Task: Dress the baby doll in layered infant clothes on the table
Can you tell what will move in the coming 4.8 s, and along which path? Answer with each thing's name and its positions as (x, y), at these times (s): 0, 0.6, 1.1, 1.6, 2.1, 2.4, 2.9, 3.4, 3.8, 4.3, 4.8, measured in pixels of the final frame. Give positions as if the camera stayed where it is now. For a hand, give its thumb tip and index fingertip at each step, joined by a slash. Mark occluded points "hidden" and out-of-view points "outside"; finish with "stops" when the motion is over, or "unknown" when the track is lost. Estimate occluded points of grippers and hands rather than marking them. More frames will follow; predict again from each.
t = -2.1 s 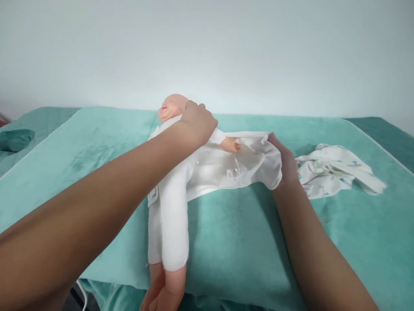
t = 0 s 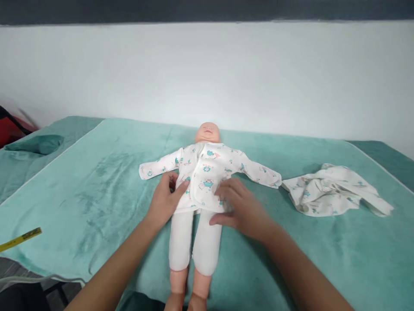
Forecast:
baby doll: (201, 190) (201, 190) (201, 190) (201, 190) (201, 190) (201, 190) (203, 199) (202, 208) (206, 219) stops
white printed baby shirt: (206, 175) (211, 185) (208, 180) (206, 176) (208, 176) (207, 176) (207, 176) (204, 188) (207, 201) stops
white printed baby pants: (332, 191) (332, 191) (332, 191) (332, 191) (332, 191) (332, 191) (332, 191) (332, 191) (332, 191) (330, 191) (292, 200)
left hand: (186, 181)/(180, 181) (204, 163)/(198, 164) (193, 165)/(195, 174) (153, 173)/(153, 158) (142, 165)/(142, 154) (141, 175)/(147, 163) (186, 214)/(185, 183) (165, 206)/(172, 195) (168, 218)/(170, 204) (197, 227)/(182, 197) (199, 218)/(194, 196)
right hand: (210, 215)/(215, 200) (213, 167)/(218, 172) (208, 144)/(209, 151) (234, 212)/(235, 193) (260, 184)/(261, 182) (243, 213)/(243, 205) (234, 213)/(233, 222) (238, 221)/(241, 233) (252, 234)/(248, 222) (329, 208)/(324, 192) unknown

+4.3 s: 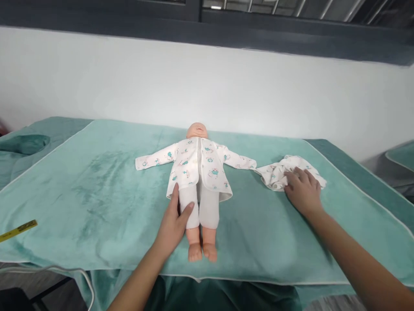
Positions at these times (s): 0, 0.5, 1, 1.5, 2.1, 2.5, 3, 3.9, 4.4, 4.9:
white printed baby pants: (289, 173) (261, 178) (210, 186) (223, 189) (226, 195) (206, 194) (205, 209) (164, 225) (210, 246) (216, 220)
left hand: (191, 203)/(177, 182) (192, 193)/(188, 178) (206, 164)/(209, 159) (206, 195)/(204, 179) (210, 183)/(218, 180) (183, 162)/(186, 169) (207, 163)/(189, 146) (162, 171)/(162, 171) (212, 203)/(209, 174) (199, 215)/(205, 190)

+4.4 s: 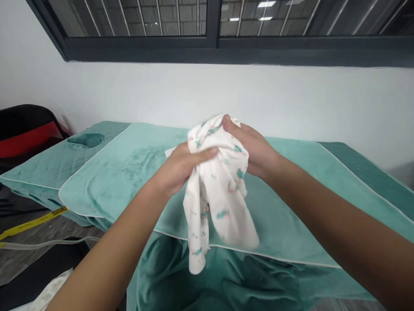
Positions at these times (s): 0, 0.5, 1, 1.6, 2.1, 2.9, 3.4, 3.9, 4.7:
white printed baby pants: (217, 180) (221, 176) (217, 214) (216, 210) (215, 202) (217, 192) (205, 196) stops
left hand: (218, 154)/(218, 146) (211, 169)/(215, 161) (217, 198)/(218, 195) (216, 193)/(215, 192) (214, 187)/(216, 182) (215, 180)/(207, 188) (215, 171)/(212, 176) (209, 174)/(205, 177) (201, 165)/(206, 169)
right hand: (219, 122)/(208, 139) (231, 133)/(213, 146) (226, 195)/(218, 196) (231, 196)/(223, 193) (231, 190)/(225, 185) unknown

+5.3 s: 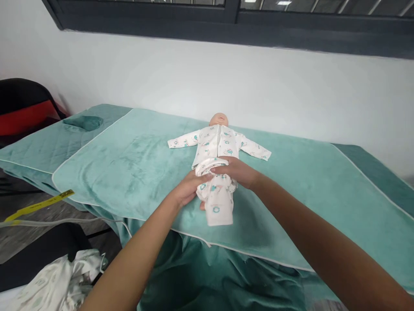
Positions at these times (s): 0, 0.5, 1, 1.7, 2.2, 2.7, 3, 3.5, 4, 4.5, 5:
white printed baby shirt: (218, 143) (218, 143) (218, 143) (218, 143) (218, 143) (218, 143) (218, 143) (218, 143) (218, 143) (241, 151) (240, 147)
white printed baby pants: (216, 190) (217, 184) (214, 187) (205, 208) (208, 200) (208, 189) (209, 187) (208, 187) (212, 189) stops
right hand: (209, 172)/(207, 169) (212, 170)/(207, 165) (207, 176)/(205, 175) (208, 192)/(206, 191) (209, 197)/(212, 190) (205, 188)/(210, 184) (218, 177)/(213, 176) (219, 183)/(213, 178) (221, 167)/(224, 161) (265, 163)/(266, 166) (230, 176)/(232, 179)

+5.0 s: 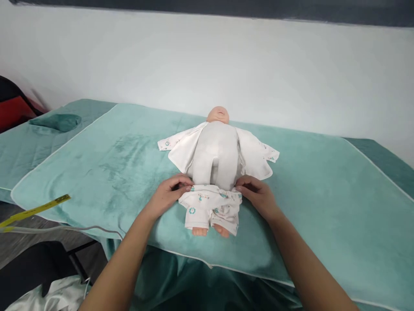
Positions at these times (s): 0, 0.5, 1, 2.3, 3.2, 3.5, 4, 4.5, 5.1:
white printed baby pants: (212, 206) (211, 208) (211, 206) (215, 203) (218, 188) (216, 181) (215, 179) (217, 180) (218, 180)
left hand: (192, 187)/(194, 188) (191, 191)/(184, 191) (190, 187)/(186, 188) (188, 178)/(190, 177) (195, 153)/(200, 151) (198, 143)/(199, 141) (205, 135)/(201, 138) (200, 134)/(197, 139) (198, 137)/(198, 142)
right hand: (234, 188)/(236, 190) (234, 205)/(231, 196) (230, 198)/(231, 195) (252, 186)/(252, 188) (238, 148)/(240, 153) (231, 136)/(235, 143) (227, 134)/(227, 138) (225, 130)/(231, 131) (227, 130)/(229, 130)

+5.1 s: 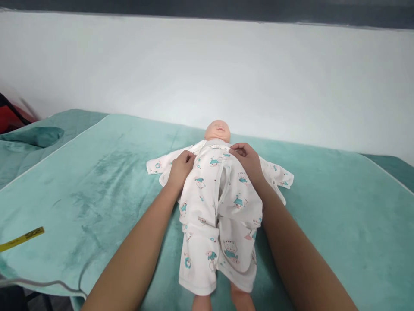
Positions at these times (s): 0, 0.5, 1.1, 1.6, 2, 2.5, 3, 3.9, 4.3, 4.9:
white printed baby pants: (219, 214) (220, 212) (222, 216) (227, 220) (230, 219) (225, 213) (221, 214) (218, 214) stops
left hand: (195, 158)/(195, 163) (194, 176)/(196, 173) (196, 185)/(198, 179) (198, 173)/(200, 177) (196, 184)/(199, 178) (199, 177)/(192, 175) (199, 174)/(191, 173) (195, 170)/(192, 169) (194, 168)/(189, 168) (192, 168)/(194, 166)
right hand: (230, 151)/(232, 151) (231, 153)/(231, 152) (244, 183)/(244, 182) (247, 189)/(242, 178) (248, 184)/(245, 176) (242, 182)/(243, 175) (240, 182)/(241, 172) (237, 180)/(235, 172) (239, 177)/(239, 175) (246, 172)/(246, 171)

